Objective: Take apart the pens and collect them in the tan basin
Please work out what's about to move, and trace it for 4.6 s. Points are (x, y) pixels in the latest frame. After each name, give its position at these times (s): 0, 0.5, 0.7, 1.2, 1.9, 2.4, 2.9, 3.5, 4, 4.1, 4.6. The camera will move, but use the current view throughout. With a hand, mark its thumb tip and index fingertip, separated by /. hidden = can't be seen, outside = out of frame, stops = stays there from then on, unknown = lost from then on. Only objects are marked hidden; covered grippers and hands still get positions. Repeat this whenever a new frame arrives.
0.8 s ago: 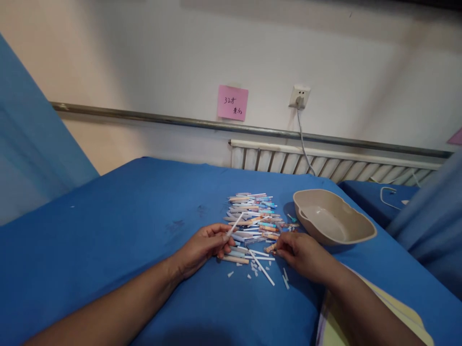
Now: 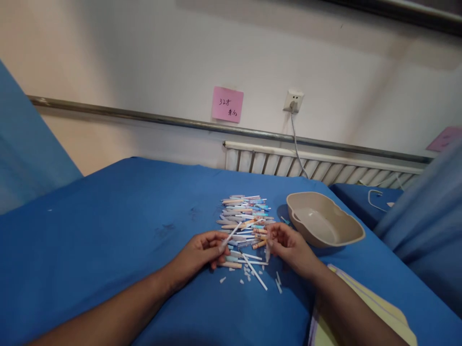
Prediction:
white pen refill with clear tip: (230, 236) (239, 246) (238, 246) (235, 246) (239, 247) (239, 253) (238, 261) (238, 262) (234, 260) (239, 259) (238, 256)
white and orange patterned pen barrel: (268, 247) (269, 233) (269, 234) (265, 256) (278, 234) (269, 239) (263, 254) (262, 257) (258, 258) stops
left hand: (229, 247)/(232, 240) (234, 258)/(239, 253) (233, 258)/(239, 252) (235, 256)/(239, 251) (235, 260)/(241, 255) (237, 264)/(244, 261) (237, 267)/(248, 262) (238, 270)/(249, 265) (237, 264)/(242, 254) (236, 255)/(239, 249) (235, 248)/(234, 254)
right hand: (267, 241)/(265, 233) (276, 230)/(275, 228) (274, 230)/(274, 231) (271, 258)/(271, 260) (273, 232)/(274, 237) (267, 239)/(267, 242) (256, 258)/(259, 259) (257, 262)/(259, 265) stops

